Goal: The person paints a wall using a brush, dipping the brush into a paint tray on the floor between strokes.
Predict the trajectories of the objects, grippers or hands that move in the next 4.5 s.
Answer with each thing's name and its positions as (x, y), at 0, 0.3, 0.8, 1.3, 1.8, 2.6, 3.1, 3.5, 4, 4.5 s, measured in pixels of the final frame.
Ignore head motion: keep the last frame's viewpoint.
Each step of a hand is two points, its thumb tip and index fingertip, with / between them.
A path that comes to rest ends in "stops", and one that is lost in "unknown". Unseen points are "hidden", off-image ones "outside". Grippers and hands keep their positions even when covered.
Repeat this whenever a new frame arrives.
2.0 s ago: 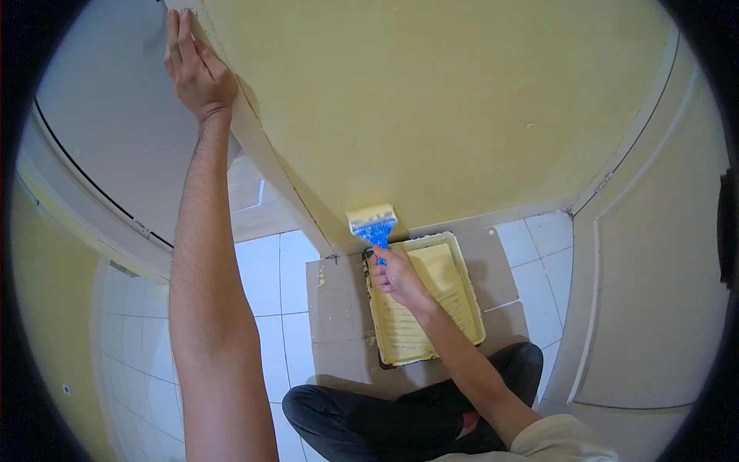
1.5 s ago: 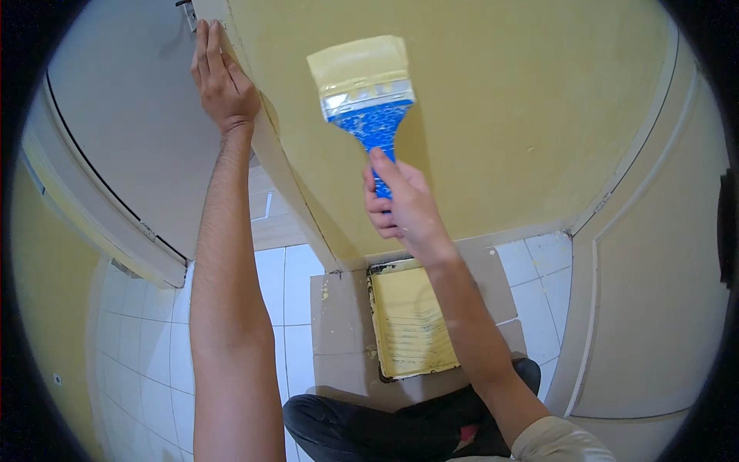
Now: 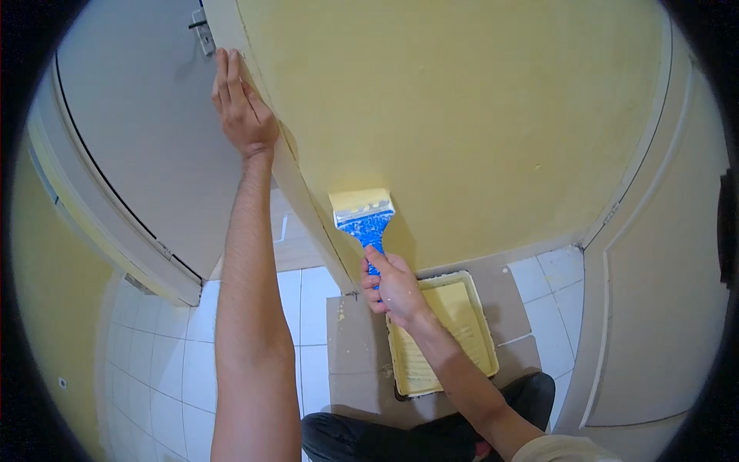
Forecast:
wide blue-handled paintbrush: (366, 228) (369, 178) (378, 267) (382, 286) (390, 115) (383, 263) (405, 251) (418, 90) outside (430, 108)
right hand: (369, 246)/(367, 269) (368, 203)/(370, 234) (381, 281)/(383, 301) (379, 299)/(381, 311) (397, 147)/(396, 182) (390, 275)/(388, 297) (417, 250)/(422, 254) (444, 54)/(458, 57) outside (443, 135)/(436, 163)

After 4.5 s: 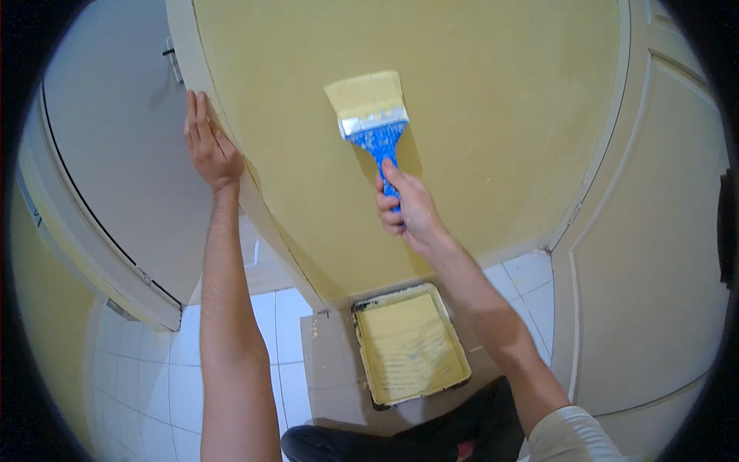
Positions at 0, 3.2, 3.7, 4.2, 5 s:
wide blue-handled paintbrush: (376, 137) (422, 382) (428, 370) (425, 368) (455, 260)
right hand: (388, 162)/(384, 188) (429, 398)/(429, 382) (440, 389)/(436, 371) (435, 390)/(441, 383) (471, 275)/(458, 280)

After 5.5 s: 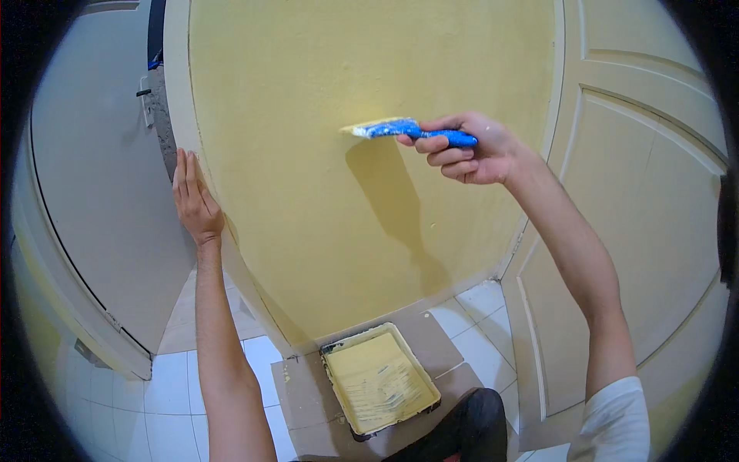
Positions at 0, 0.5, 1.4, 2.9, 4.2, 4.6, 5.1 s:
wide blue-handled paintbrush: (402, 128) (460, 148) outside (359, 294) (354, 256) (329, 80) (339, 58)
right hand: (426, 127)/(410, 143) (481, 144)/(468, 159) outside (375, 327)/(371, 291) (360, 254)/(365, 253) (346, 57)/(364, 51) (339, 69)/(334, 92)

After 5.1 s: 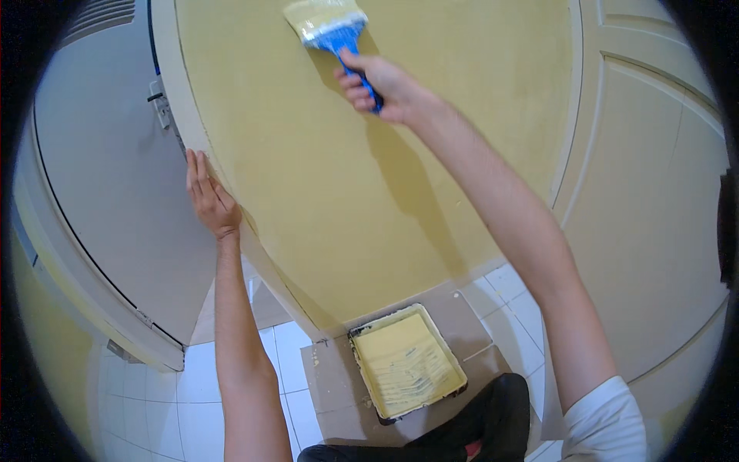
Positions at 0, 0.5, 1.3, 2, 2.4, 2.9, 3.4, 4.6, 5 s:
wide blue-handled paintbrush: (338, 39) (363, 184) (395, 280) (352, 19) (351, 140) (379, 299) (403, 277) (410, 210) (416, 300)
right hand: (339, 51)/(338, 75) (367, 201)/(368, 224) (402, 280)/(404, 279) (366, 25)/(375, 32) (360, 154)/(355, 180) (385, 306)/(384, 322) (403, 276)/(405, 278) (419, 221)/(413, 242) (421, 304)/(420, 317)

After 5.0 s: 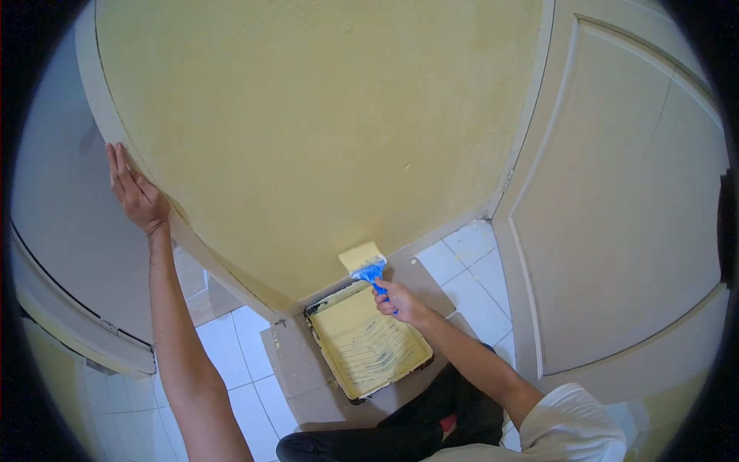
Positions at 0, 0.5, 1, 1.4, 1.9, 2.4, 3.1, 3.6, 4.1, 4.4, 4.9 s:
wide blue-handled paintbrush: (371, 271) (386, 235) (390, 343) (385, 367) (376, 351) (375, 362) (417, 234) outside outside (411, 155) (437, 217)
right hand: (376, 275)/(376, 289) (399, 249)/(396, 270) (400, 357)/(400, 342) (392, 381)/(389, 368) (383, 367)/(382, 352) (389, 375)/(389, 370) (437, 241)/(433, 253) outside outside (423, 174)/(426, 165) (441, 226)/(448, 230)

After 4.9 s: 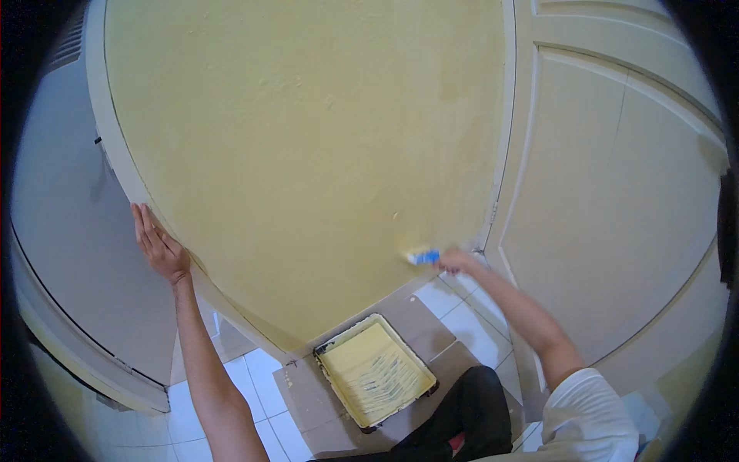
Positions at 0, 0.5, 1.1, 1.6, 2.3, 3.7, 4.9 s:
wide blue-handled paintbrush: (428, 258) (392, 45) (375, 104) (421, 223) (313, 27) (396, 374) (391, 403)
right hand: (432, 265)/(439, 268) (409, 53)/(427, 57) (383, 120)/(396, 125) (426, 227)/(441, 230) (334, 44)/(351, 58) (404, 387)/(406, 385) (397, 414)/(394, 401)

